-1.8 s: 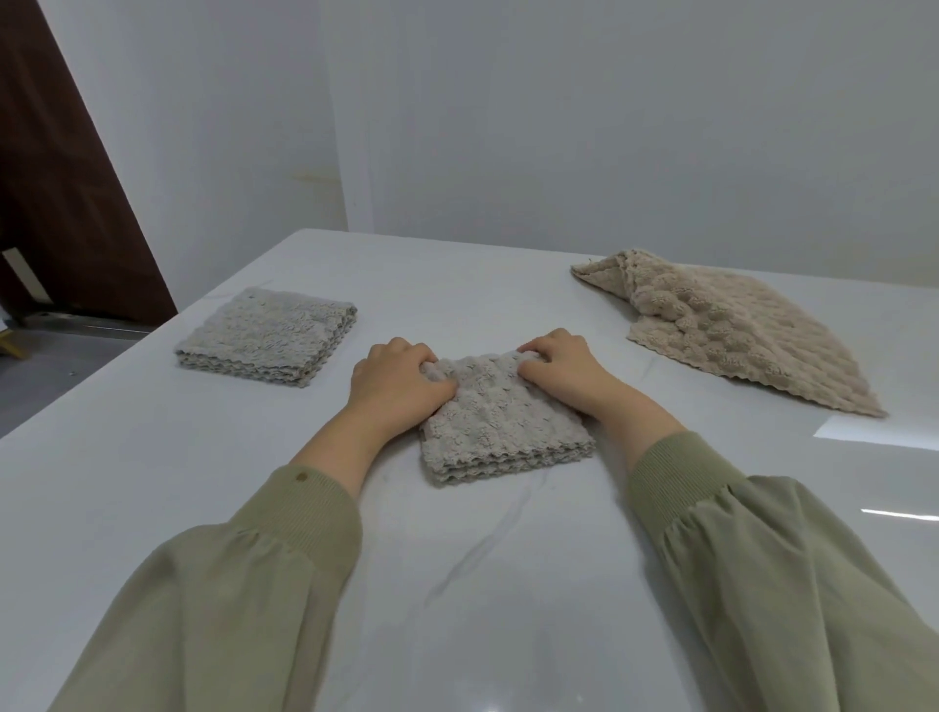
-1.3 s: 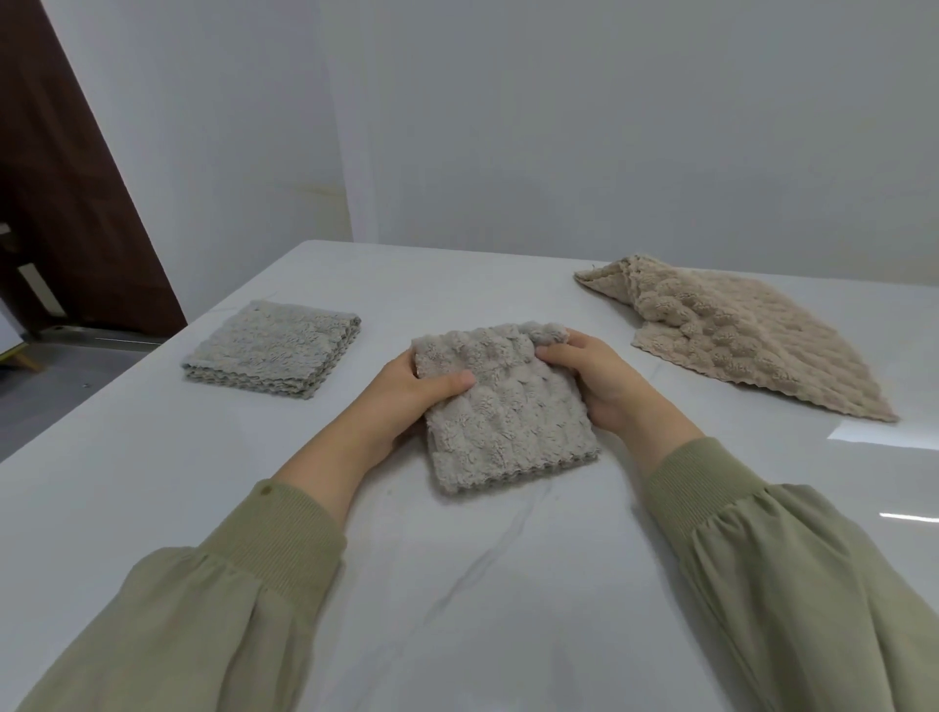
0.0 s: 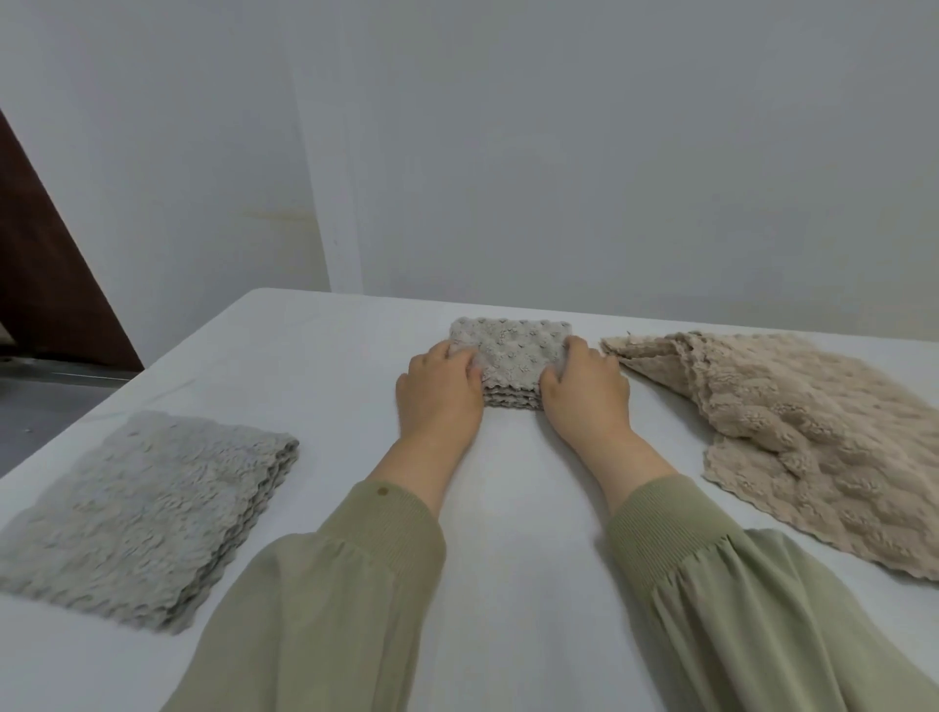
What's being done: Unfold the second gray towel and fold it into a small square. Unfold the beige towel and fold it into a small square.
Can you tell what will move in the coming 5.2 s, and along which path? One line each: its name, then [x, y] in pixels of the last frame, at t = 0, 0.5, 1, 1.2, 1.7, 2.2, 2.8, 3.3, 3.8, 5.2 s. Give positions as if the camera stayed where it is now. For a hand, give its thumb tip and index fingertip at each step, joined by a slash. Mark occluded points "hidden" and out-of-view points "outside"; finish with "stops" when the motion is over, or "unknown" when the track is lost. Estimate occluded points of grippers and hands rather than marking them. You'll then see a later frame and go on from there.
beige textured towel: [822, 433] [822, 433] [822, 433] [822, 433] [822, 433] [829, 436] [830, 441] [745, 523] [573, 599] [506, 595]
left hand: [473, 358]/[469, 341] [478, 383]/[463, 336] [502, 426]/[500, 389] [544, 461]/[544, 443] [589, 538]/[582, 527] [607, 600]/[577, 572] [592, 591]/[579, 558] [439, 559]/[470, 527] [358, 572]/[397, 554] [566, 666]/[544, 552]
right hand: [556, 367]/[571, 340] [529, 387]/[546, 343] [556, 408]/[564, 389] [605, 446]/[602, 432] [768, 523]/[769, 491] [803, 521]/[779, 510] [773, 501]/[768, 487] [619, 593]/[639, 542] outside/[526, 666] [675, 492]/[675, 457]

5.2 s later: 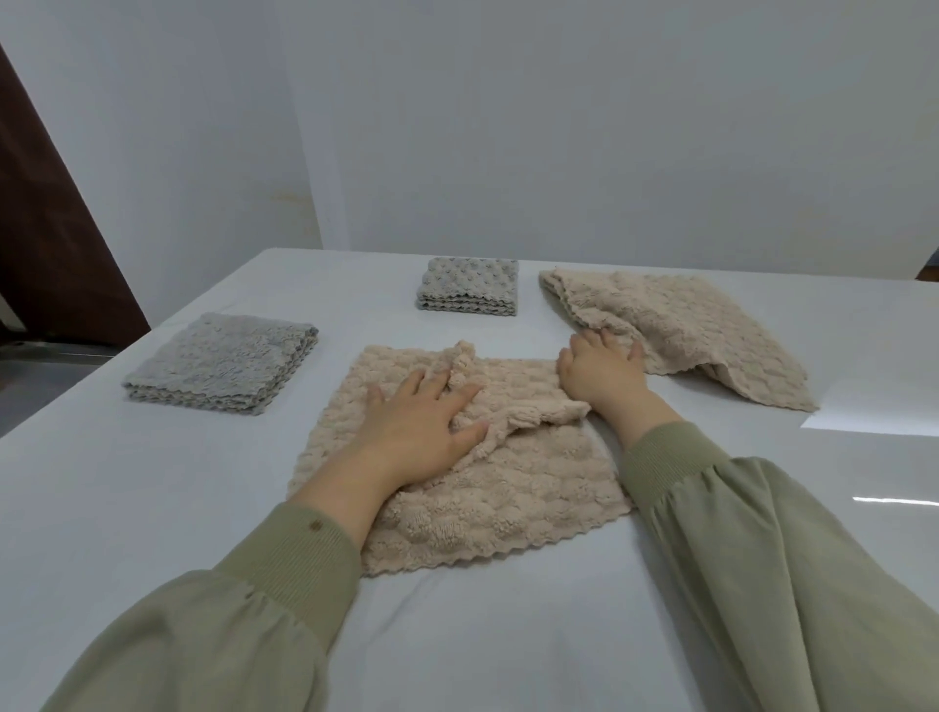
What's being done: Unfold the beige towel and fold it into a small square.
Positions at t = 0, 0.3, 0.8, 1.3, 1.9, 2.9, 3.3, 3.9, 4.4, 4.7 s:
beige textured towel: [469, 455] [470, 450] [461, 452] [439, 452] [452, 438] [454, 440] [456, 444] stops
left hand: [487, 420]/[480, 376] [480, 417]/[476, 375] [463, 424]/[460, 370] [359, 377]/[356, 377] [440, 418]/[425, 367] [369, 352]/[376, 359] [366, 340]/[368, 357] [368, 355]/[367, 329] [358, 354]/[368, 353] [337, 348]/[355, 313]
right hand: [569, 349]/[577, 337] [558, 336]/[559, 367] [563, 355]/[564, 373] [472, 379]/[479, 376] [471, 403]/[484, 366] [521, 353]/[534, 366] [537, 335]/[543, 354] [529, 339]/[528, 319] [531, 345]/[518, 322] [556, 339]/[541, 338]

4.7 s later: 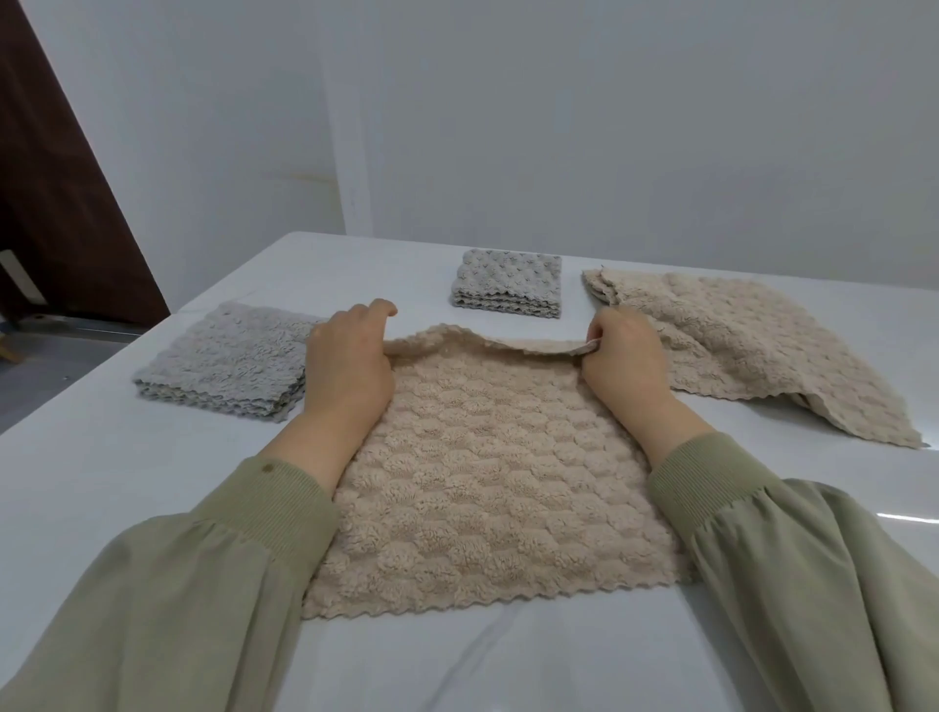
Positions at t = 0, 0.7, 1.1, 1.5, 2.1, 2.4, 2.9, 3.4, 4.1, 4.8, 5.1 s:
beige textured towel: [496, 462] [509, 462] [509, 398] [520, 420] [517, 422] [520, 423] [512, 425] [519, 423] [526, 423] [514, 421] [524, 417]
left hand: [368, 348]/[389, 310] [348, 364]/[365, 346] [366, 325]/[386, 300] [404, 406]/[412, 395] [398, 444]/[406, 413] [398, 455]/[413, 424] [394, 474]/[412, 442] [488, 498]/[483, 493] [479, 380]/[475, 391] [463, 402]/[424, 370] [514, 415]/[484, 365]
right hand: [611, 349]/[593, 346] [632, 361]/[611, 357] [632, 318]/[609, 311] [664, 365]/[648, 358] [677, 409]/[655, 389] [688, 406]/[661, 387] [672, 420]/[647, 409] [552, 480]/[549, 481] [591, 387]/[572, 380] [576, 374]/[592, 347] [600, 353]/[601, 366]

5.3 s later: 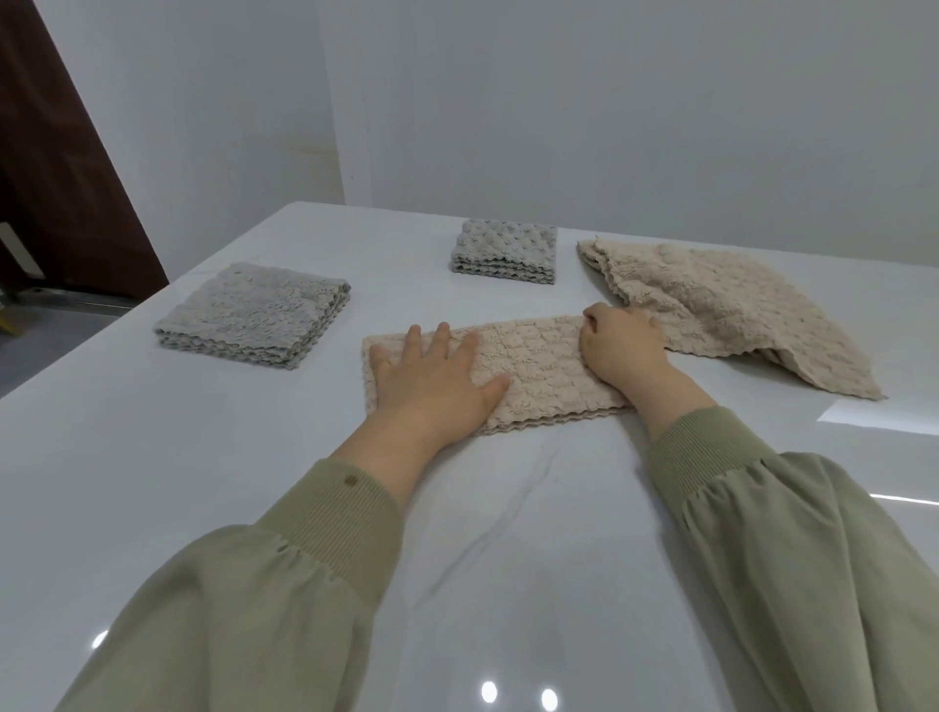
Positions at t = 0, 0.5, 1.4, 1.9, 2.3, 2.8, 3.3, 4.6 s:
beige textured towel: [516, 371] [520, 371] [537, 364] [523, 359] [490, 353] [508, 390] [495, 375] [492, 406]
left hand: [507, 371]/[473, 324] [503, 371]/[471, 325] [501, 343]/[506, 290] [493, 310]/[482, 336] [449, 288]/[441, 315] [483, 309]/[484, 319] [439, 296]/[431, 307] [454, 293]/[432, 294]
right hand: [591, 319]/[590, 321] [598, 330]/[598, 316] [535, 315]/[533, 298] [555, 263]/[584, 307] [560, 321]/[566, 376] [568, 308]/[540, 309] [549, 294]/[569, 316] [530, 303]/[542, 302]

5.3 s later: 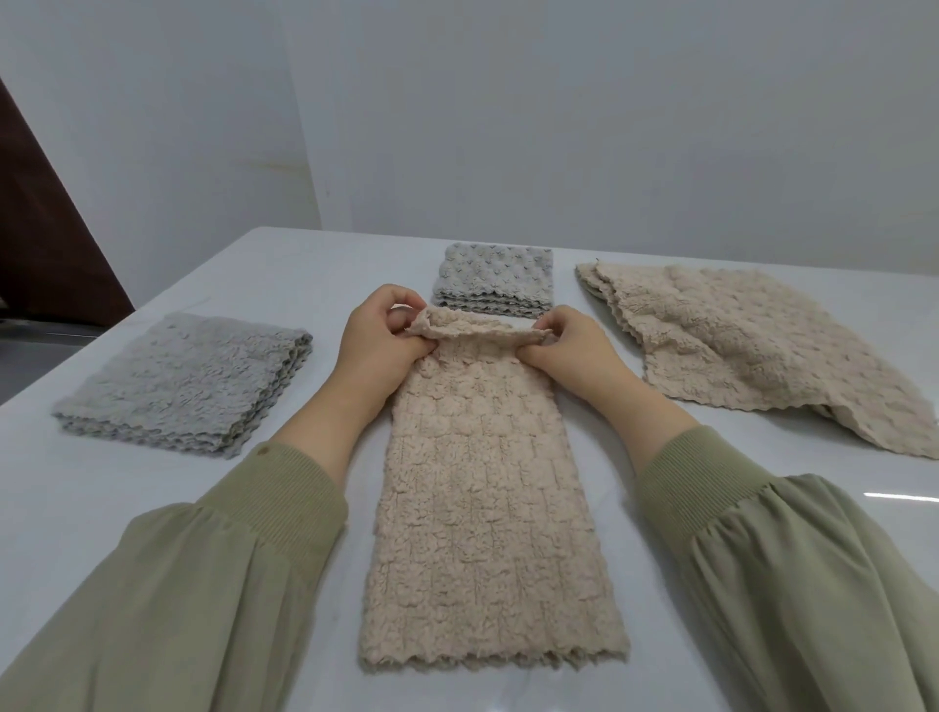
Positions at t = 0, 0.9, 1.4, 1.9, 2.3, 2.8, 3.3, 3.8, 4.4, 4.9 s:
beige textured towel: [484, 477] [484, 477] [482, 477] [484, 478] [484, 478] [485, 473] [485, 434] [485, 433] [483, 446] [474, 449]
left hand: [434, 344]/[427, 313] [423, 329]/[422, 304] [413, 322]/[412, 313] [439, 321]/[445, 336] [440, 318]/[442, 311] [424, 302]/[417, 293] [422, 290]/[422, 291] [412, 364]/[417, 383] [396, 453]/[422, 436] [392, 472]/[413, 469]
right hand: [514, 348]/[530, 336] [515, 310]/[518, 335] [519, 338]/[526, 338] [528, 320]/[533, 332] [530, 331]/[538, 334] [508, 337]/[522, 319] [542, 292]/[546, 306] [569, 359]/[568, 376] [576, 457]/[569, 442] [561, 483]/[546, 480]

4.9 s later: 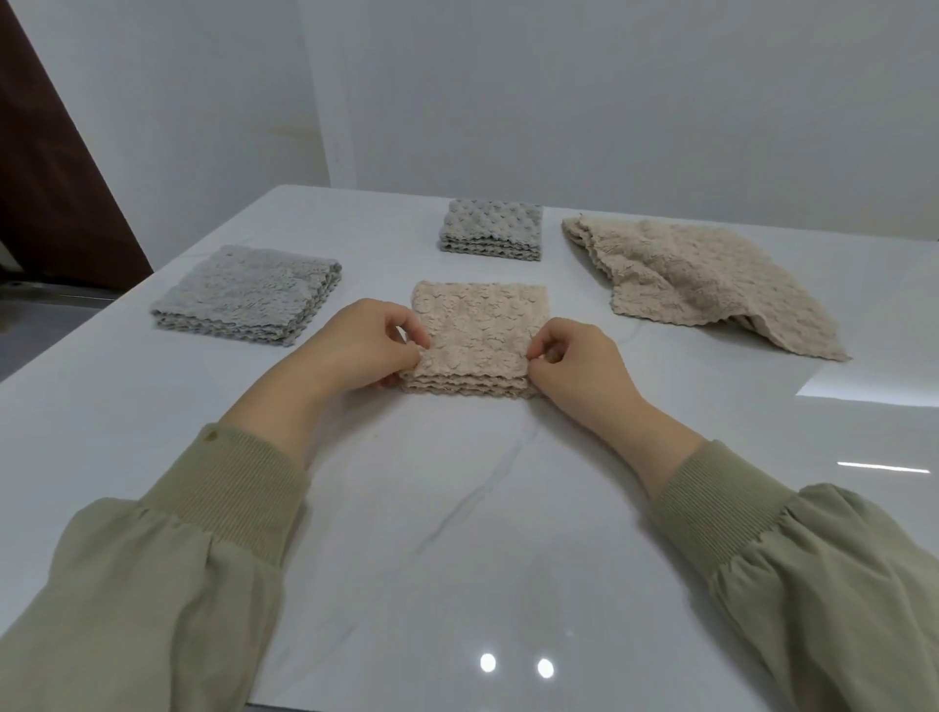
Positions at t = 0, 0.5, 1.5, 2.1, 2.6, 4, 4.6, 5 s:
beige textured towel: [475, 336] [483, 335] [469, 338] [459, 342] [462, 344] [492, 428] [495, 468] [496, 469]
left hand: [413, 353]/[429, 350] [443, 371]/[448, 356] [440, 340]/[434, 366] [430, 278]/[425, 266] [450, 296]/[460, 273] [417, 473]/[453, 455] [467, 462]/[471, 381] [465, 473]/[464, 381]
right hand: [540, 364]/[528, 358] [537, 377]/[529, 367] [489, 283]/[482, 262] [450, 319]/[465, 285] [480, 314]/[478, 283] [561, 478]/[541, 467] [539, 420]/[518, 396] [516, 458]/[515, 378]

